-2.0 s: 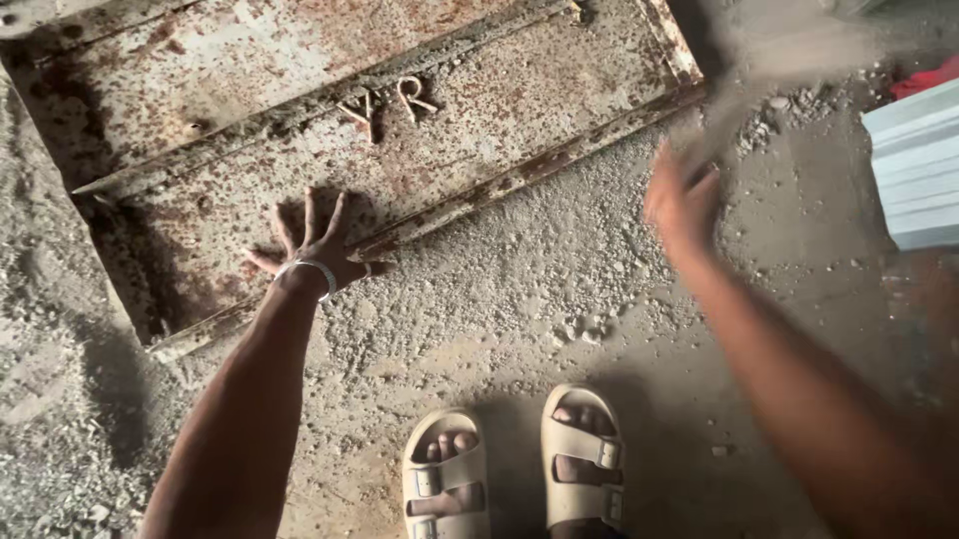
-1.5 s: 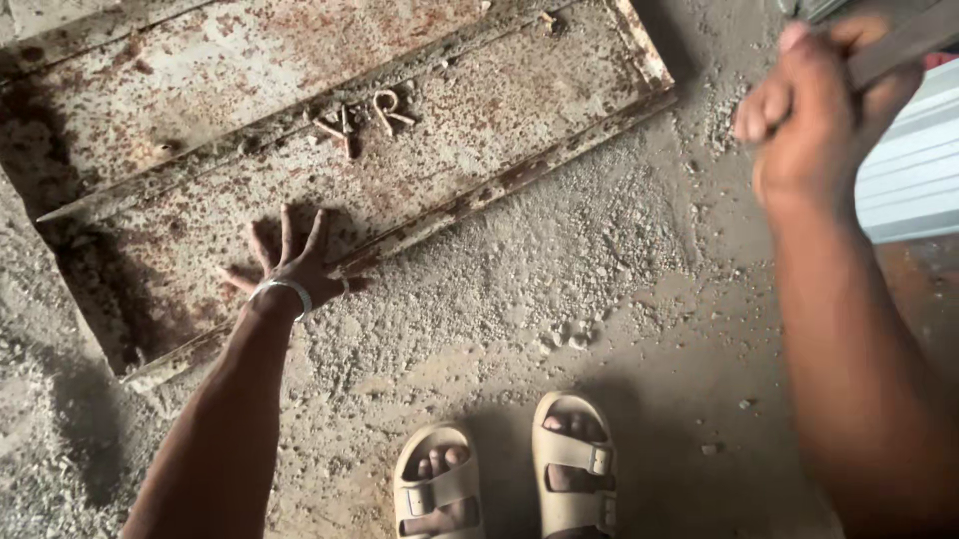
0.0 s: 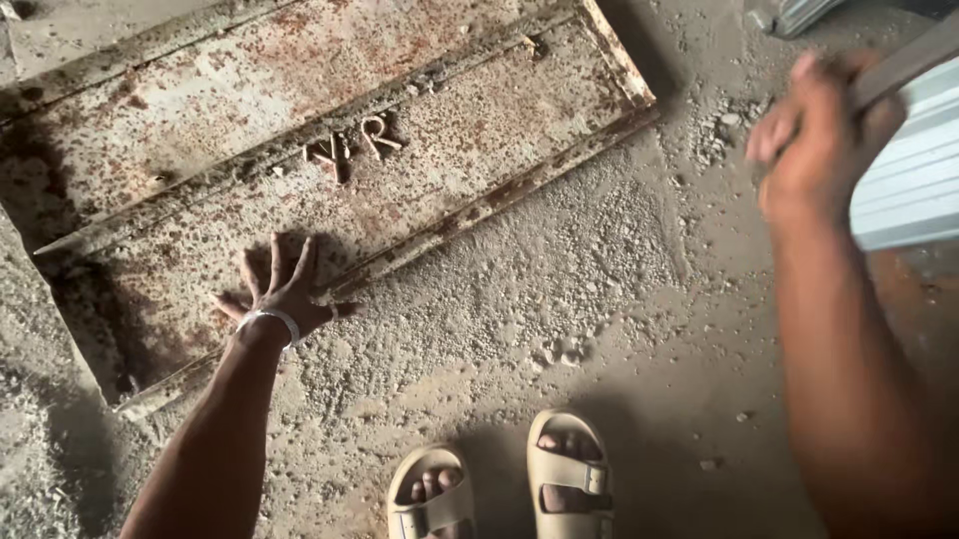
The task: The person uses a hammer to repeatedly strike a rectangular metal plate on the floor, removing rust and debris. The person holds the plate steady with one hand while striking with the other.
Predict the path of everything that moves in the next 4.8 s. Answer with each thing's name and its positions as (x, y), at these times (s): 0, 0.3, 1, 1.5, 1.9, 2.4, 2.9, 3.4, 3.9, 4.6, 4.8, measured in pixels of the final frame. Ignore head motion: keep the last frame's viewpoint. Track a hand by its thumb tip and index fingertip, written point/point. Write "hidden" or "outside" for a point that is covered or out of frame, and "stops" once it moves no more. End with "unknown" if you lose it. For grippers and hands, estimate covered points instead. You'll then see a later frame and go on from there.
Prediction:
hammer: (907, 63) (640, 199) (632, 189) (854, 71) (617, 134) (521, 268) (628, 172) (562, 141) (475, 242) (467, 257) (532, 164)
left hand: (363, 308)/(314, 238) (368, 310)/(319, 240) (364, 315)/(313, 242) (364, 313)/(315, 241) (354, 316)/(311, 237) (350, 319)/(305, 242) (299, 262)/(273, 232) (286, 278)/(268, 237) (263, 316)/(245, 251) (242, 281)/(224, 252) (239, 285)/(229, 254)
right hand: (805, 90)/(806, 113) (639, 242)/(650, 247) (630, 213)/(646, 234) (747, 74)/(746, 114) (624, 212)/(631, 240) (521, 299)/(546, 327) (555, 189)/(549, 213) (513, 227)/(530, 251) (495, 316)/(511, 327) (472, 324)/(499, 337) (499, 218)/(494, 225)

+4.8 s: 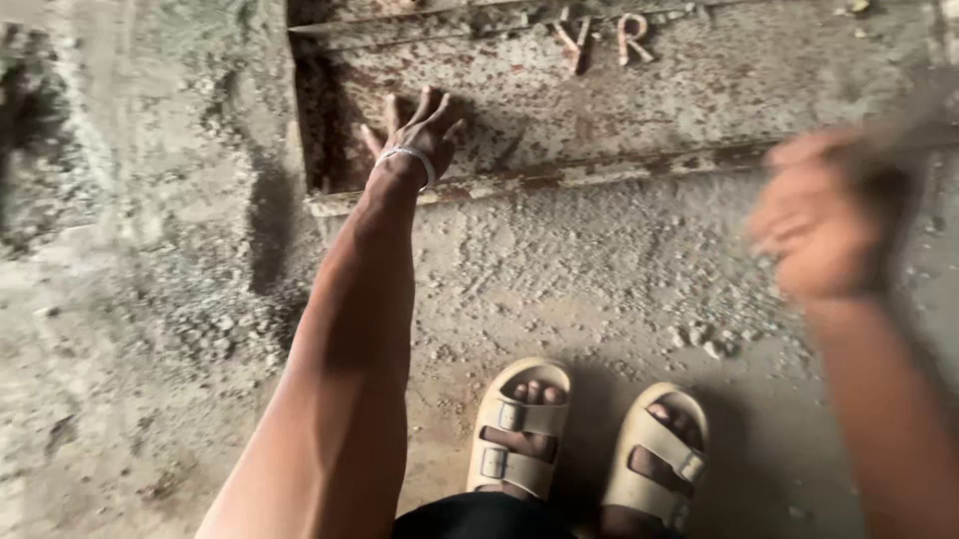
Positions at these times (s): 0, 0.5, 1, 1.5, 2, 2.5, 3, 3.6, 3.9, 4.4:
hammer: (914, 132) (697, 211) (762, 153) (687, 158) (616, 163) (579, 234) (641, 185) (818, 45) (547, 221) (800, 122)
left hand: (453, 138)/(453, 104) (430, 126)/(428, 99) (422, 138)/(399, 95) (415, 144)/(397, 94) (417, 143)/(395, 95) (407, 140)/(398, 99) (404, 140)/(408, 112) (406, 147)/(401, 103) (409, 151)/(414, 107) (404, 157)/(408, 150)
right hand: (814, 178)/(799, 183) (655, 283)/(669, 294) (667, 227)/(657, 252) (768, 165)/(747, 202) (618, 253)/(639, 265) (601, 278)/(624, 300) (770, 135)/(729, 179) (671, 180)/(695, 212) (574, 265)/(595, 290) (655, 174)/(670, 209)

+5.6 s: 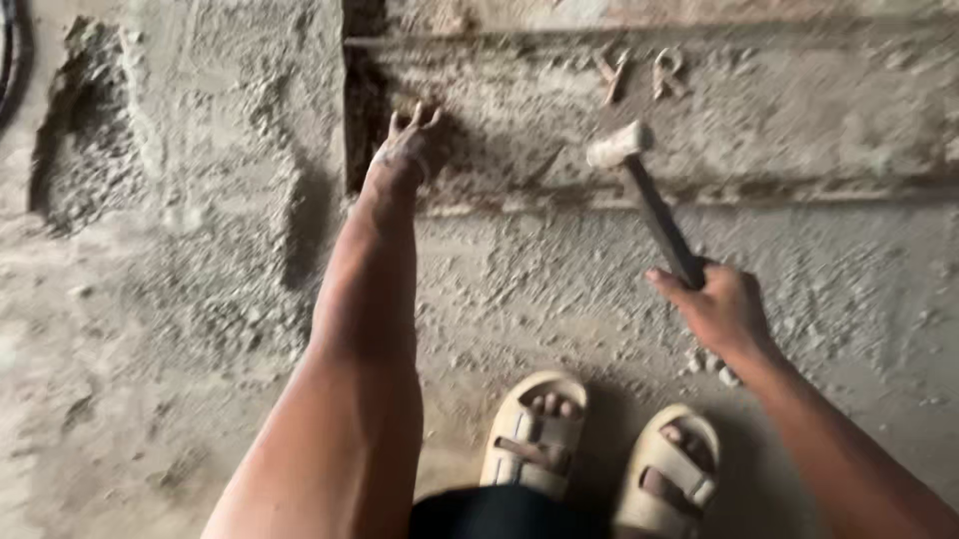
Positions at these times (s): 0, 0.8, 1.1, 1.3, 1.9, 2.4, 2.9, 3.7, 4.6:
hammer: (653, 210) (881, 124) (915, 202) (708, 239) (722, 260) outside outside outside outside
left hand: (454, 167)/(461, 139) (533, 158)/(482, 118) (543, 169)/(532, 115) (547, 170)/(531, 114) (567, 170)/(535, 121) (594, 172)/(539, 114) (597, 175)/(541, 122) (599, 180)/(543, 121) (599, 195)/(555, 123)
right hand: (659, 281)/(680, 304) (816, 226)/(813, 256) (791, 216)/(763, 264) (692, 295)/(714, 329) (706, 303)/(724, 336) outside outside outside outside

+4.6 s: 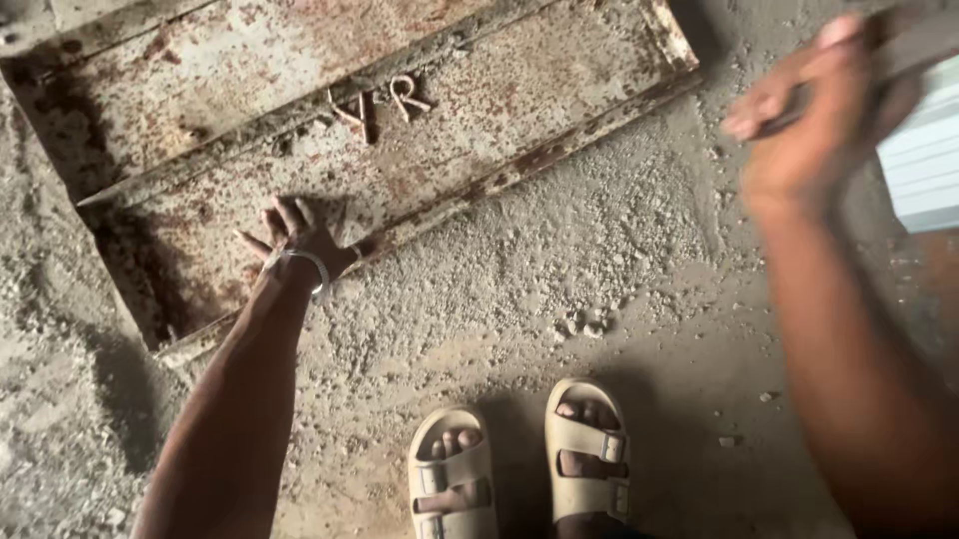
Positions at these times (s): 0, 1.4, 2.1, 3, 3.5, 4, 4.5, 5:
hammer: (914, 45) hidden hidden outside (843, 62) (677, 158) (670, 197) (711, 165)
rusty rectangular metal plate: (366, 84) (366, 84) (366, 84) (366, 84) (366, 84) (366, 84) (355, 81) (332, 149)
left hand: (380, 240)/(311, 191) (375, 244)/(298, 192) (369, 245)/(301, 195) (370, 245)/(297, 192) (369, 247)/(299, 195) (405, 232)/(369, 185) (479, 191)/(469, 169) (440, 289)/(419, 270)
right hand: (825, 54)/(802, 88) (849, 18)/(824, 81) (905, 24)/(864, 86) (823, 82)/(771, 117) (805, 136)/(789, 179) (660, 199)/(674, 233) (678, 246)/(698, 274) (701, 224)/(703, 258)

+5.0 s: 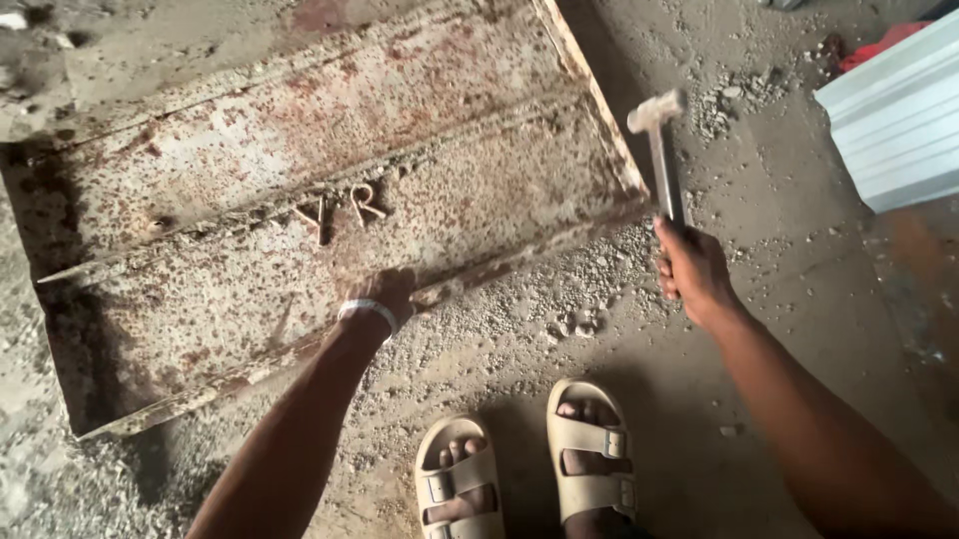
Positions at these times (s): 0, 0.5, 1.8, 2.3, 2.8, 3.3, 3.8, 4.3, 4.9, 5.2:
hammer: (662, 165) (750, 24) (796, 61) (649, 185) (669, 193) (798, 90) (644, 210) (633, 85) (733, 11) (605, 87)
left hand: (431, 305)/(410, 290) (403, 316)/(370, 262) (440, 309)/(407, 253) (442, 302)/(424, 257) stops
right hand: (661, 219)/(668, 250) (702, 86)/(712, 83) (748, 120)/(742, 141) (655, 243)/(665, 238) (658, 255)/(681, 248) (751, 153)/(748, 165) (648, 266)/(666, 296) (620, 152)/(632, 150) (684, 70)/(696, 40) (604, 155)/(619, 161)

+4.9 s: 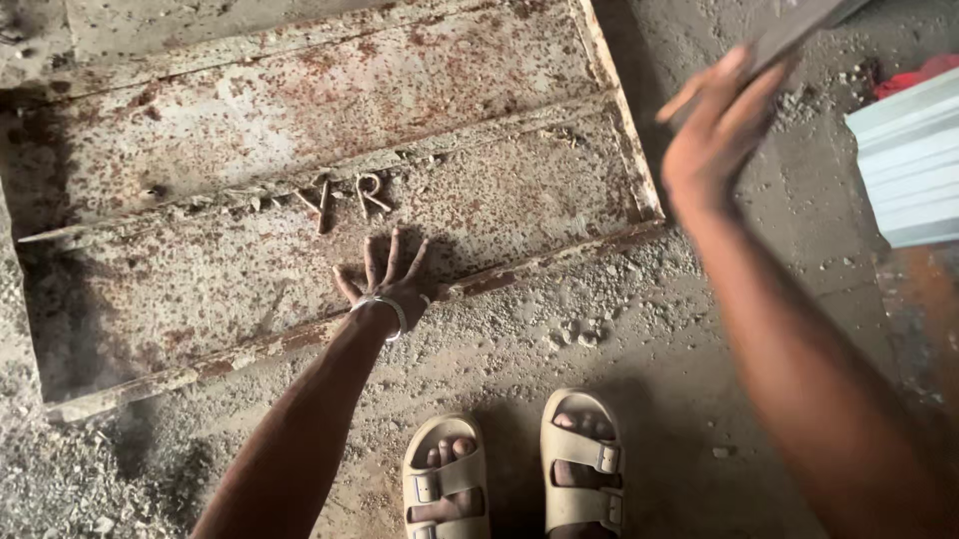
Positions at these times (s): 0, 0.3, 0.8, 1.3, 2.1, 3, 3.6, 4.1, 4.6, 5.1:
hammer: (794, 22) (639, 88) (608, 97) (684, 38) (441, 200) (267, 203) (241, 206) outside (182, 213) (172, 240)
left hand: (447, 285)/(431, 242) (445, 288)/(427, 242) (445, 286)/(428, 242) (446, 287)/(426, 243) (455, 248)/(452, 259) (282, 250)/(282, 277) (250, 259)/(271, 296) (43, 258)/(138, 237) (153, 267)/(189, 310) (181, 285)/(194, 317)
right hand: (733, 80)/(748, 49) (630, 160)/(643, 168) (594, 162)/(617, 151) (650, 62)/(649, 41) (459, 317)/(456, 298) (488, 317)/(490, 264) (442, 324)/(438, 259) (453, 328)/(444, 267) (458, 334)/(444, 269) (462, 335)/(446, 271)

